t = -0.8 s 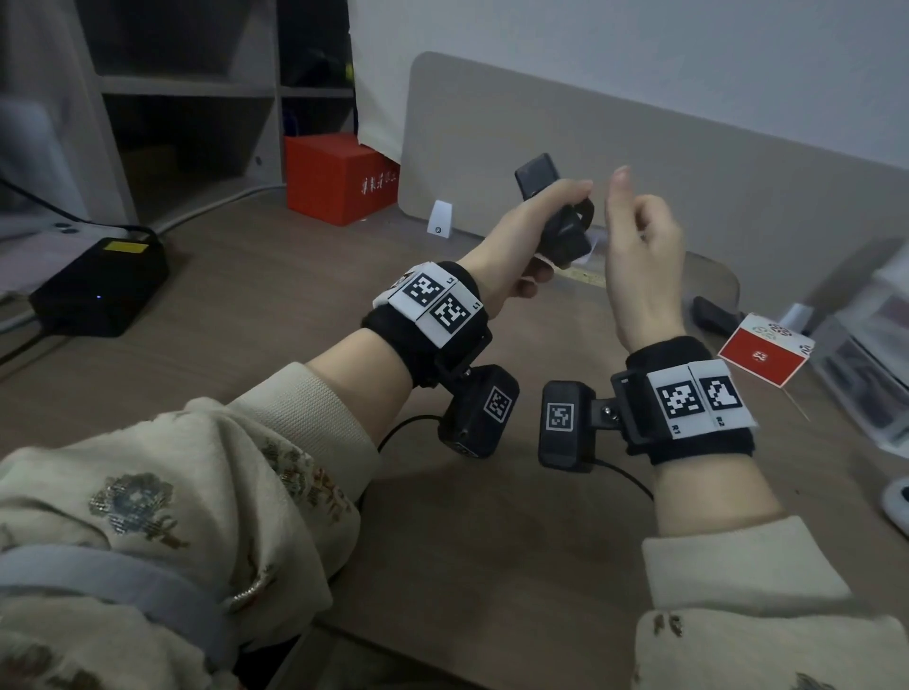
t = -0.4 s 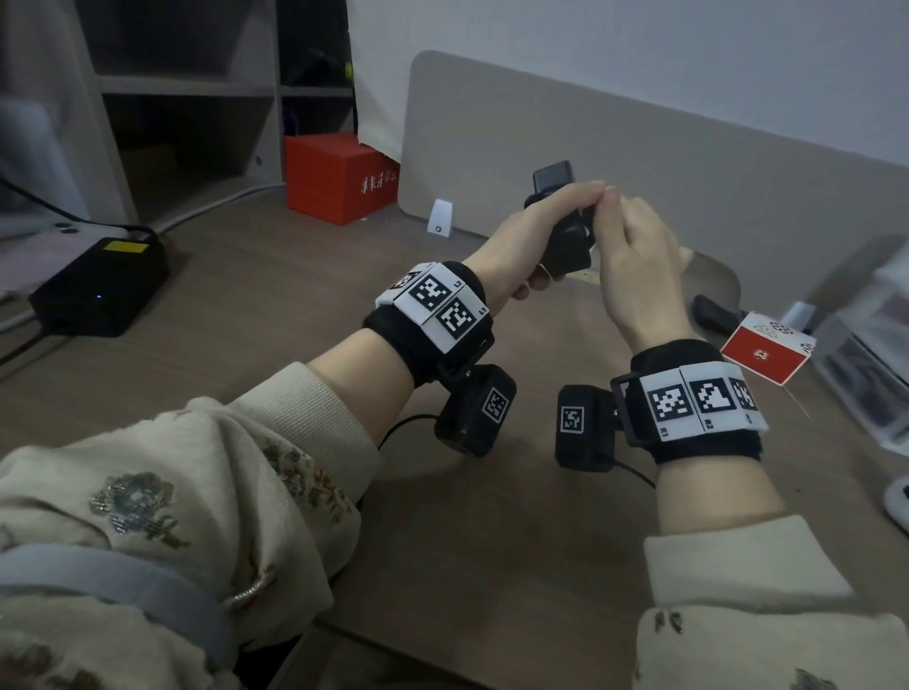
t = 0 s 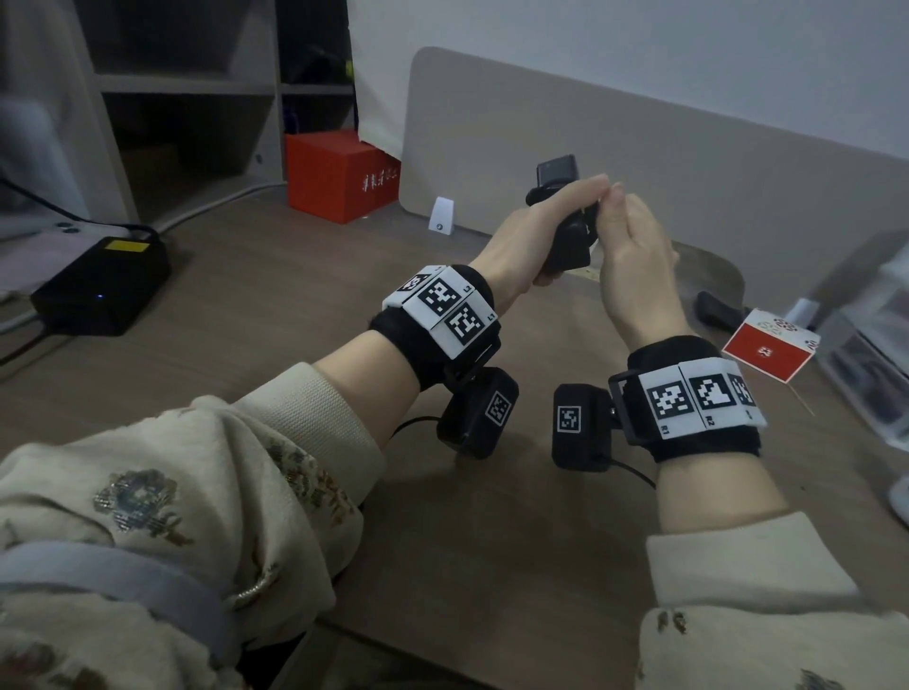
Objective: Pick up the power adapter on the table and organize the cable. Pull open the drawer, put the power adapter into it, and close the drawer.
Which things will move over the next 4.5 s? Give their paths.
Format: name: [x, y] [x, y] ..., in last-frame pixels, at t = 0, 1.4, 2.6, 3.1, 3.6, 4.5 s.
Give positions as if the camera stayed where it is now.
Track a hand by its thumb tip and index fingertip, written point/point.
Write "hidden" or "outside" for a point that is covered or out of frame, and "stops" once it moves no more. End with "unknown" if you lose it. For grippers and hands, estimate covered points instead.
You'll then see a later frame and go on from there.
black power adapter with wrapped cable: [567, 218] [567, 221] [401, 126] outside outside outside
left hand: [602, 182]/[595, 225] [592, 175]/[571, 249] [403, 65]/[425, 116] outside unknown
right hand: [617, 183]/[577, 225] [613, 204]/[600, 237] [439, 55]/[394, 86] outside unknown

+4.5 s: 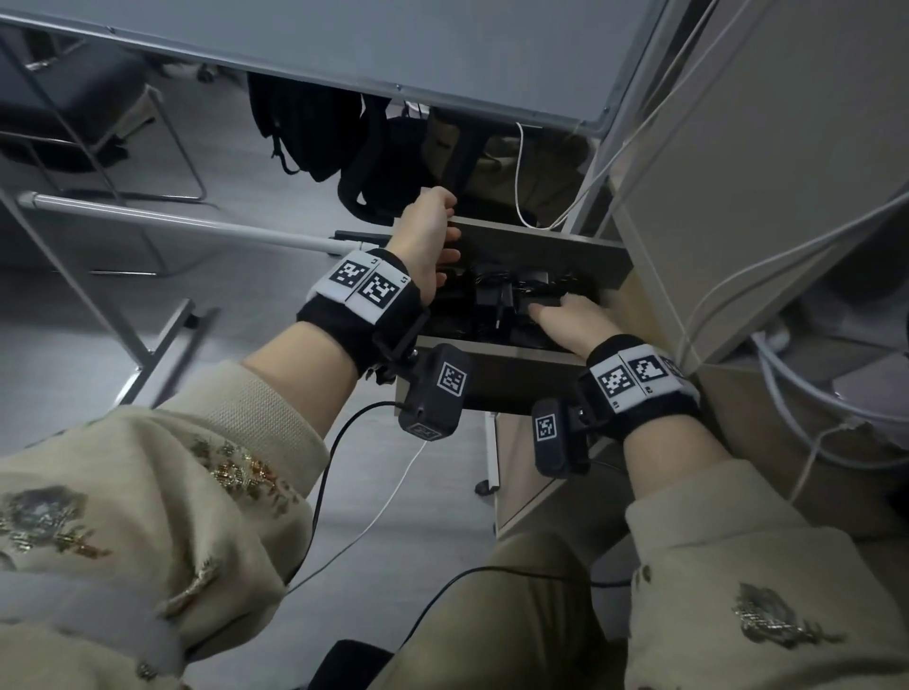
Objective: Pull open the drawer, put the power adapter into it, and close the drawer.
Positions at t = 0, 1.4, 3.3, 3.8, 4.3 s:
black power adapter with wrapped cable: [531, 316] [579, 305] hidden hidden hidden
wooden desk drawer: [511, 313] [561, 309] [598, 287] [605, 303] [620, 312]
left hand: [448, 201]/[458, 216] [540, 258]/[523, 272] [568, 214]/[580, 223] [611, 241]/[615, 264] [613, 240]/[631, 265]
right hand: [527, 303]/[547, 311] [622, 298]/[710, 263] [601, 306]/[590, 304] [585, 333]/[595, 322] [606, 352]/[610, 330]

